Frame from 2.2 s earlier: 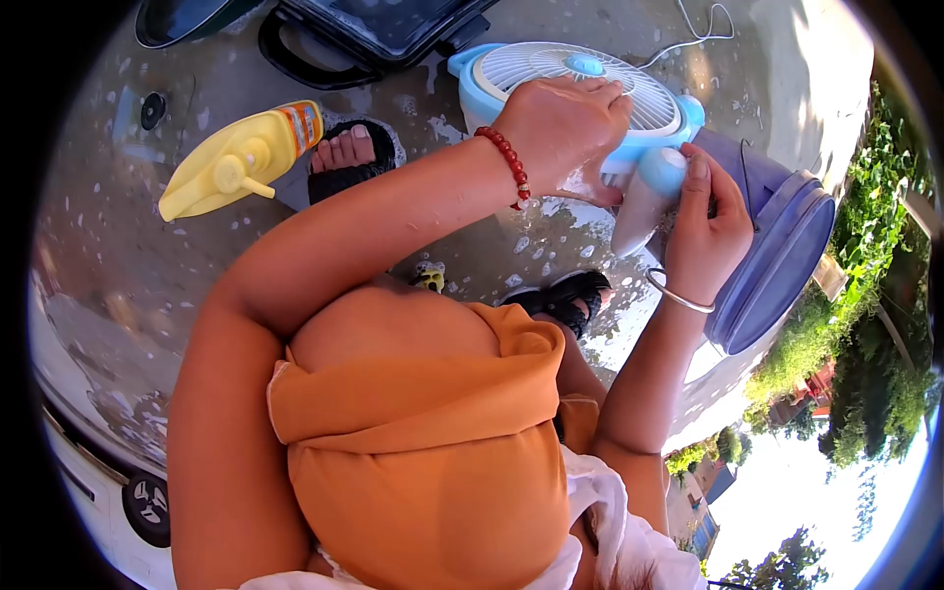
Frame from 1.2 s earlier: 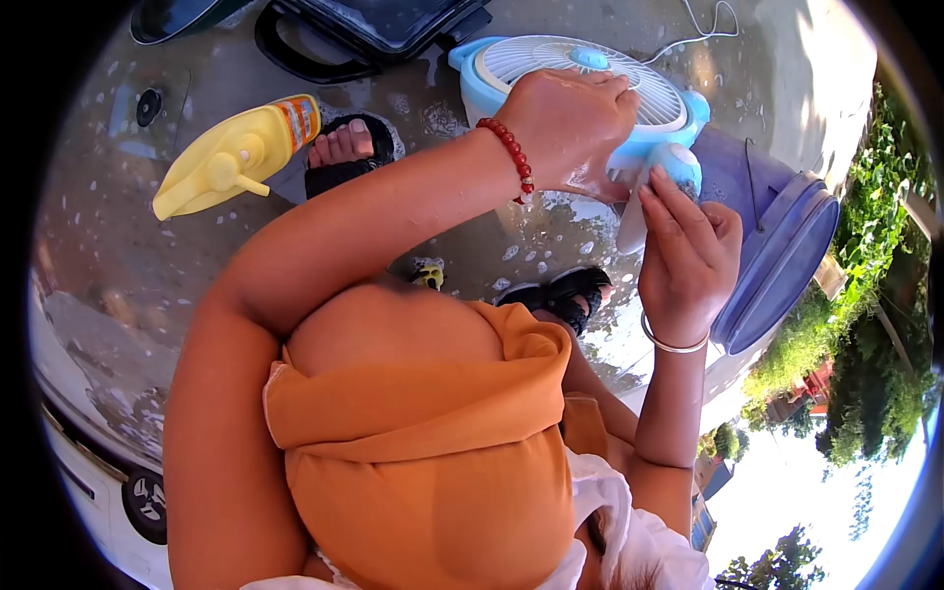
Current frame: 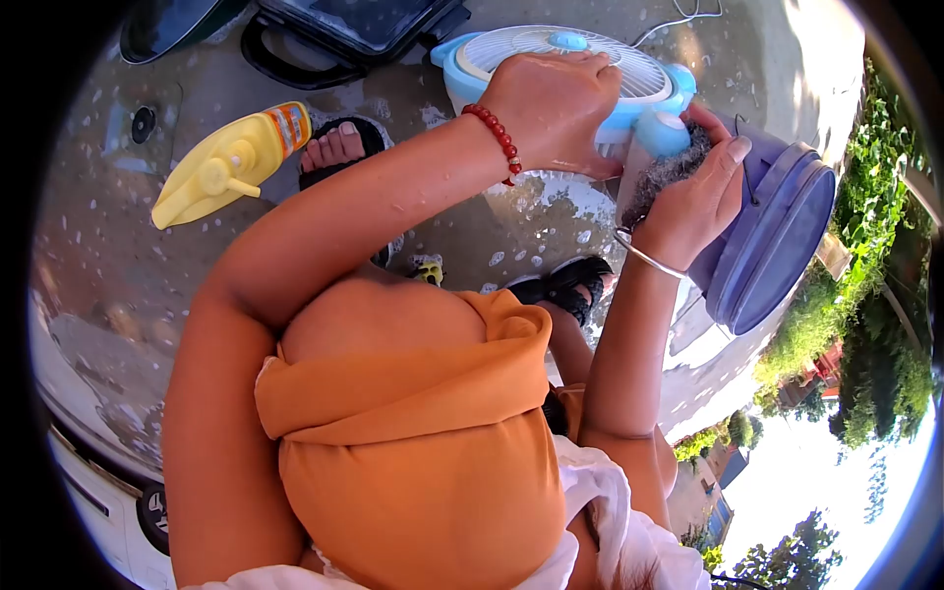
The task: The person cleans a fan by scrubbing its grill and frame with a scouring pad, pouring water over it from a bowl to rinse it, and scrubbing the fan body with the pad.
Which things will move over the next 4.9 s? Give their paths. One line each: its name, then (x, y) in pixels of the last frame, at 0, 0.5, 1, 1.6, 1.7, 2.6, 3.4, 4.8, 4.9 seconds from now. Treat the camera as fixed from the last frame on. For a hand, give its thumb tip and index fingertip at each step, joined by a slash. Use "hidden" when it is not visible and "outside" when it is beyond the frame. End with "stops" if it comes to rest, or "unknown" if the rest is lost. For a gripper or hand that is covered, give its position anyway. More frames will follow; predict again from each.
blue and white fan: (568, 91) (569, 84) (572, 91) (580, 81) (595, 76) (583, 54) (566, 37) (568, 79) (569, 79)
steel wool scouring pad: (667, 174) (652, 170) (664, 201) (636, 224) (626, 217) (590, 55) (510, 25) (545, 103) (528, 108)
left hand: (609, 157)/(609, 71) (627, 146)/(611, 72) (625, 135)/(610, 68) (608, 133)/(622, 75) (618, 123)/(629, 61) (525, 73)/(504, 32) (493, 77)/(460, 3) (527, 151)/(516, 35) (522, 154)/(514, 35)
right hand: (728, 138)/(684, 120) (730, 141)/(697, 122) (697, 148)/(675, 147) (684, 172)/(650, 154) (672, 156)/(646, 150) (541, 70)/(603, 0) (545, 76)/(516, 20) (557, 120)/(544, 86) (541, 117)/(525, 83)

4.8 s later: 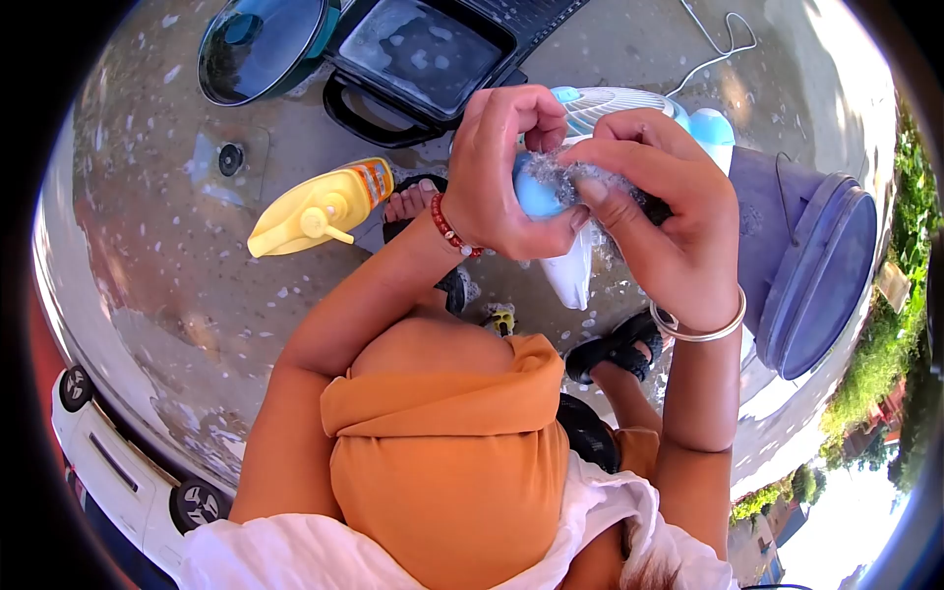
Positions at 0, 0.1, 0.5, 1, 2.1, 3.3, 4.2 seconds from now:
blue and white fan: (605, 147) (605, 148) (602, 150) (618, 153) (618, 157) (628, 147) (605, 125)
steel wool scouring pad: (578, 177) (568, 180) (605, 167) (613, 177) (675, 163) (658, 179) (642, 196)
left hand: (576, 213)/(557, 112) (572, 216)/(555, 113) (574, 216)/(558, 115) (567, 211)/(570, 163) (565, 207)/(557, 154) (573, 181)/(585, 154) (537, 144)/(537, 126)
right hand: (590, 190)/(575, 163) (580, 186)/(564, 160) (600, 173)/(590, 150) (605, 186)/(606, 155) (678, 147)/(688, 134) (651, 180)/(675, 163) (629, 194)/(642, 181)

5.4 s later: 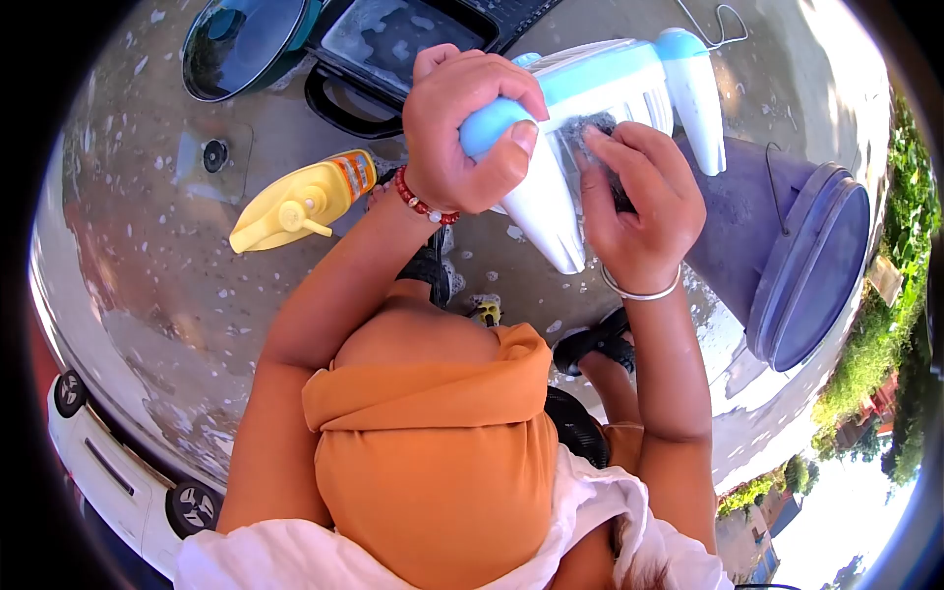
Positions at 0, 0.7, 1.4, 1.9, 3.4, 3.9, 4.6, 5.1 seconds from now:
blue and white fan: (583, 111) (598, 117) (582, 104) (573, 93) (588, 127) (596, 139) (605, 151) (601, 146)
steel wool scouring pad: (593, 145) (602, 168) (595, 184) (610, 185) (680, 113) (663, 196) (666, 192) (691, 154)
left hand: (522, 139)/(524, 117) (537, 150)/(534, 115) (522, 126)/(513, 95) (495, 110)/(490, 81) (609, 240)/(616, 236) (605, 267)/(615, 264) (587, 270)/(588, 269) (592, 269)/(594, 265)
right hand: (594, 164)/(594, 139) (614, 192)/(601, 166) (604, 198)/(595, 178) (606, 186)/(604, 166) (661, 88)/(674, 90) (677, 162)/(679, 162) (670, 171)/(674, 168) (719, 139)/(711, 137)

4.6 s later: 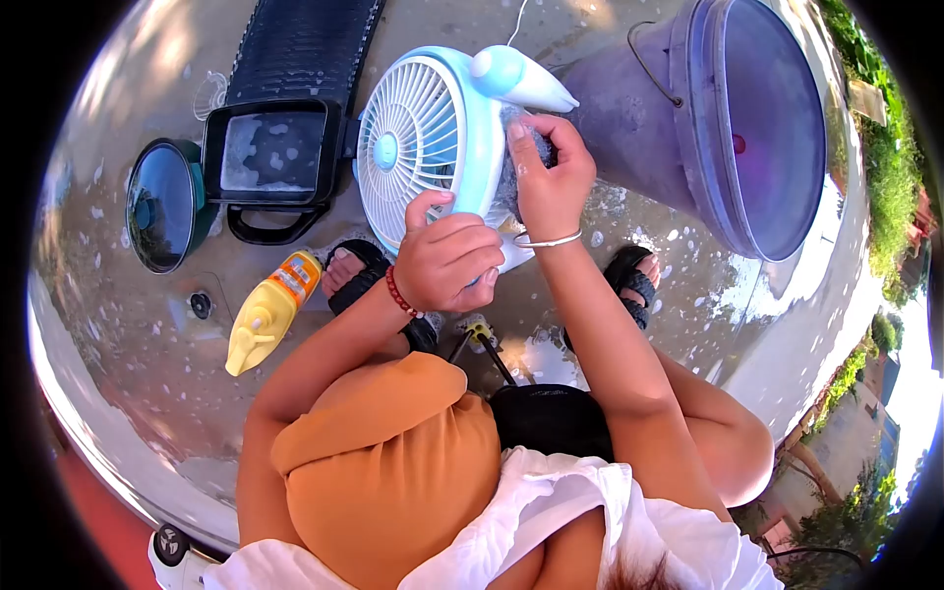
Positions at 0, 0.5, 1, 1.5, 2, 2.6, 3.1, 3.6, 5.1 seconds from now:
blue and white fan: (443, 150) (435, 150) (433, 146) (432, 146) (415, 143) (452, 170) (444, 184) (467, 187) (430, 173)
steel wool scouring pad: (524, 147) (541, 91) (560, 102) (543, 107) (526, 82) (584, 192) (586, 224) (591, 241) (562, 247)
left hand: (489, 267)/(490, 265) (493, 263)/(492, 258) (497, 256)/(496, 249) (495, 259)/(494, 257) (492, 243)/(490, 239) (498, 308)/(497, 297) (513, 264)/(515, 261) (433, 167)/(411, 141) (461, 160)/(455, 120)
right hand: (511, 126)/(518, 119) (554, 57)/(552, 60) (563, 48)/(555, 54) (537, 45)/(538, 53) (485, 15)/(494, 17) (608, 115)/(582, 128) (610, 152)/(592, 166) (606, 182)/(584, 187) (560, 182)/(575, 194)

